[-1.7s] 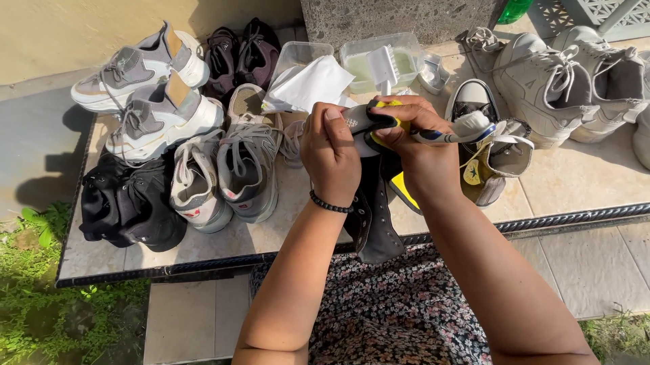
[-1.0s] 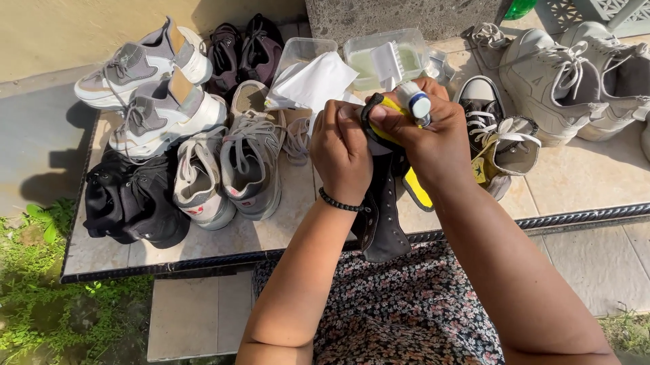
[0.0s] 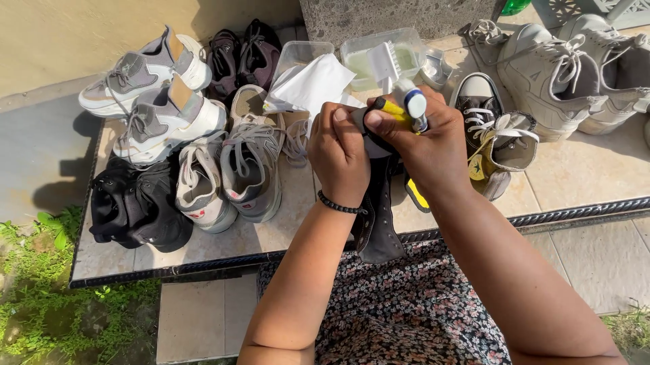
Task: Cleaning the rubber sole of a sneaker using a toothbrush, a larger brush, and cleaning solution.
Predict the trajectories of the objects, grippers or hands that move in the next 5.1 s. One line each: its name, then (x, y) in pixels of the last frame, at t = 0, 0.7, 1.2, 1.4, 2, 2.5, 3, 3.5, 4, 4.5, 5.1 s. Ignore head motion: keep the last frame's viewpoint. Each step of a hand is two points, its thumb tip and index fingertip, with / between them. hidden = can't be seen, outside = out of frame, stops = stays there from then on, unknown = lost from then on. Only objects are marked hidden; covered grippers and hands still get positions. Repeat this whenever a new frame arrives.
black unlaced high-top sneaker: (378, 195) (374, 191) (369, 189) (365, 188) (373, 191) (376, 197) (367, 191) (362, 189) (354, 184) (356, 188) (361, 191)
yellow and grey cloth: (409, 162) (405, 169) (402, 165) (397, 169) (403, 162) (409, 176) (405, 169) (389, 173) (392, 171) (387, 173) (386, 159)
blue and white toothbrush: (416, 109) (477, 113) (464, 106) (467, 127) (411, 97) (401, 114) (474, 104) (445, 115) (485, 116) (452, 101) (413, 99)
left hand: (336, 110)/(352, 124) (328, 112)/(346, 122) (322, 111)/(340, 123) (313, 114)/(333, 125) (328, 109)/(349, 120) (331, 115)/(353, 126) (343, 120)/(344, 132) (327, 114)/(338, 120) (312, 116)/(326, 122) (323, 120)/(336, 124) (328, 123)/(340, 125)
right hand: (367, 115)/(375, 103) (388, 114)/(400, 117) (372, 130)/(386, 114) (372, 134)/(383, 119) (351, 126)/(360, 109) (362, 131)/(379, 121) (384, 127)/(386, 122) (362, 134)/(372, 119) (384, 129)/(389, 122) (379, 131)/(387, 131) (347, 131)/(359, 119)

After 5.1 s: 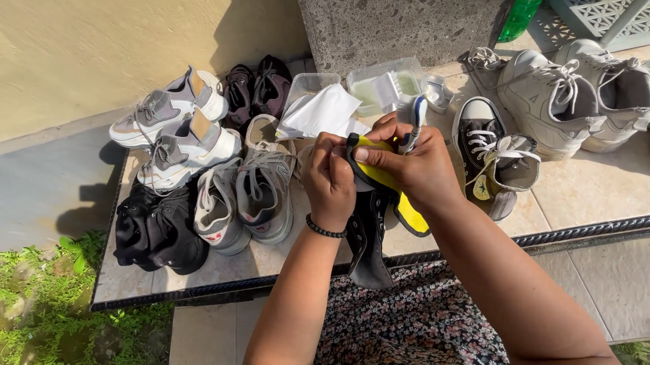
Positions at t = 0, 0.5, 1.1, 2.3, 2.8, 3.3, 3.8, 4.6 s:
black unlaced high-top sneaker: (369, 213) (361, 210) (365, 210) (368, 211) (366, 212) (352, 208) (352, 212) (341, 212)
yellow and grey cloth: (391, 182) (393, 199) (380, 173) (405, 184) (399, 183) (386, 208) (384, 200) (381, 208)
blue and white toothbrush: (414, 127) (457, 146) (382, 120) (448, 115) (456, 125) (436, 152) (443, 157) (440, 159)
left hand: (335, 150)/(347, 152) (326, 144)/(341, 148) (320, 137)/(339, 144) (342, 131)/(346, 150) (333, 132)/(343, 153) (300, 141)/(320, 153) (308, 144)/(328, 157) (279, 150)/(305, 158)
right hand: (353, 157)/(364, 145) (383, 169)/(390, 165) (343, 151)/(354, 134) (372, 144)/(381, 136) (377, 147)/(381, 142) (374, 172)/(377, 167) (373, 168)/(380, 159) (379, 180)/(381, 177)

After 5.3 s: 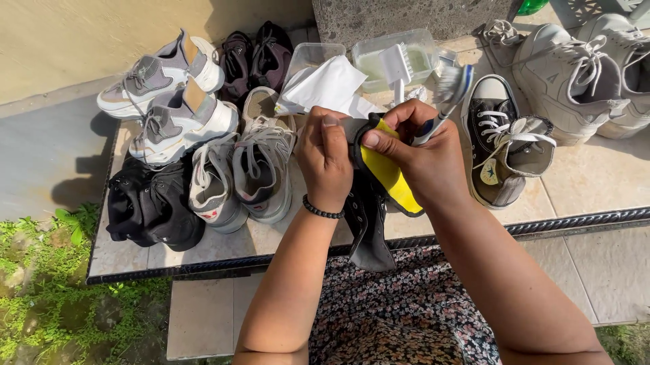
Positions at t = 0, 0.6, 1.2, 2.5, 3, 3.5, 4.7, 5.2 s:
black unlaced high-top sneaker: (365, 198) (348, 188) (348, 192) (343, 200) (344, 202) (341, 201) (347, 195) (351, 195)
yellow and grey cloth: (387, 170) (393, 206) (398, 205) (404, 204) stops
blue and white toothbrush: (445, 109) (416, 148) (427, 145) (392, 199) (381, 188) (380, 195) (384, 189) (390, 189)
left hand: (324, 116)/(342, 130) (288, 118)/(313, 129) (292, 117)/(320, 134) (312, 121)/(320, 136) (323, 128)/(330, 143) (310, 124)/(317, 137) (308, 122)/(333, 133) (311, 119)/(339, 129)
right hand: (365, 140)/(381, 130) (371, 181)/(372, 177) (414, 176)/(416, 172) (404, 214)/(393, 210) (391, 200)/(379, 198) (389, 205)/(379, 205) (394, 201)/(385, 201) (403, 202)/(396, 202)

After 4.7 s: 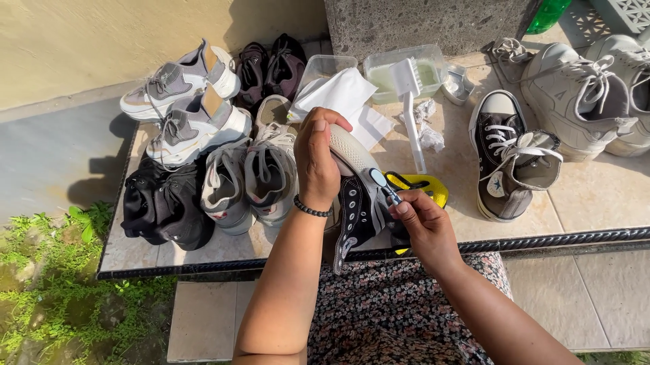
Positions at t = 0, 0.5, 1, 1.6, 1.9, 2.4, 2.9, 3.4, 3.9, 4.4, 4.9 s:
black unlaced high-top sneaker: (355, 196) (359, 195) (356, 194) (362, 193) (365, 193) (364, 192) (365, 192) (372, 195) (373, 193) (360, 185) (375, 189)
yellow and grey cloth: (413, 195) (413, 195) (413, 195) (413, 195) (413, 195) (413, 195) (413, 195) (413, 195) (413, 195) (413, 195) (433, 183)
blue and white toothbrush: (391, 193) (397, 193) (398, 202) (400, 195) (400, 184) (393, 169) (391, 167) (387, 171) (398, 173) (457, 183) (514, 99)
left hand: (321, 124)/(344, 136) (323, 121)/(350, 132) (317, 119)/(345, 129) (327, 119)/(356, 130) (332, 118)/(362, 127) (330, 118)/(360, 127) (331, 119)/(362, 128) (343, 120)/(377, 131) (342, 117)/(375, 126) (324, 121)/(345, 110) (369, 124)/(374, 113)
right hand: (400, 205)/(392, 205) (409, 206)/(402, 206) (407, 217)/(403, 215) (409, 211)/(406, 210) (409, 203)/(407, 204) (405, 190)/(402, 194) (405, 190)/(404, 192) (403, 193)/(402, 194) (411, 193)/(407, 193) (429, 208)/(454, 193) (451, 140)/(460, 127)

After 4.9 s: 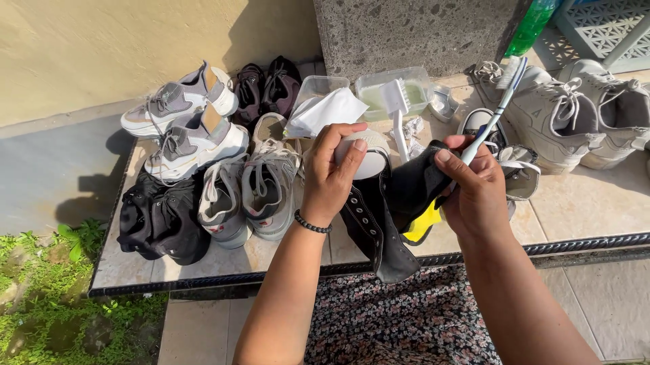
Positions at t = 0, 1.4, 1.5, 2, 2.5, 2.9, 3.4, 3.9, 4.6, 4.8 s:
black unlaced high-top sneaker: (368, 201) (372, 205) (370, 204) (376, 209) (368, 210) (359, 207) (356, 210) (356, 211) (358, 205) (356, 204)
yellow and grey cloth: (418, 193) (408, 205) (407, 207) (407, 195) (391, 200) (387, 209) (392, 208) (388, 209) (396, 224) (396, 223)
blue and white toothbrush: (493, 118) (426, 135) (423, 140) (441, 123) (444, 122) (418, 143) (433, 140) (422, 139) (425, 176) (424, 172)
left hand: (361, 140)/(365, 130) (352, 148)/(365, 139) (348, 146)/(362, 138) (365, 149)/(379, 142) (366, 148)/(378, 139) (340, 149)/(355, 140) (334, 149)/(352, 139) (330, 149)/(353, 142) (331, 141)/(351, 136) (326, 141)/(346, 136)
right hand: (438, 155)/(446, 143) (387, 173)/(397, 167) (386, 178)/(396, 174) (394, 160)/(406, 152) (399, 165)/(410, 157) (387, 178)/(394, 174) (394, 175)/(400, 172) (383, 173)/(390, 170) (396, 204)/(400, 200) (400, 196)/(402, 192)

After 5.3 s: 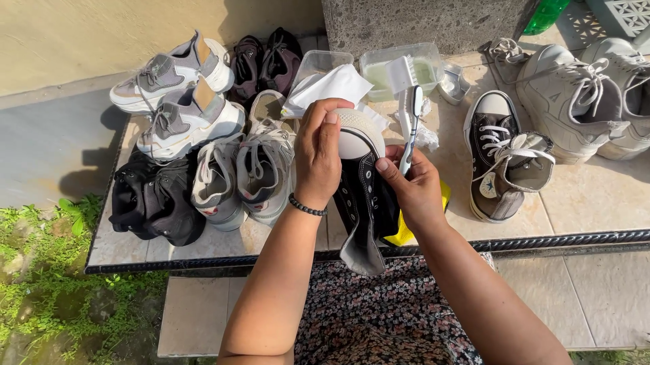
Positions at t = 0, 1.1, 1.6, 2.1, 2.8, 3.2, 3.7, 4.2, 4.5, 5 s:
black unlaced high-top sneaker: (361, 186) (360, 227) (366, 228) (366, 202) (355, 192) (352, 195) (346, 192) (344, 193) (345, 195) (350, 194)
blue and white toothbrush: (411, 134) (408, 170) (416, 162) (432, 141) (418, 131) (409, 133) (399, 182) (390, 193) (390, 195) (397, 198)
left hand: (327, 116)/(348, 109) (339, 121)/(348, 123) (336, 125)/(350, 126) (338, 137)/(357, 125) (331, 142)/(343, 128) (338, 131)/(348, 117) (327, 115)/(331, 116) (327, 116)/(331, 122) (328, 118)/(333, 129) (342, 121)/(348, 134)
right hand: (374, 162)/(382, 154) (380, 202)/(381, 189) (383, 204)/(389, 189) (391, 181)/(400, 172) (375, 172)/(385, 169) (369, 175)/(379, 172) (403, 198)/(392, 192) (394, 208)/(384, 197) (395, 209)/(385, 198) (400, 212)/(389, 200)

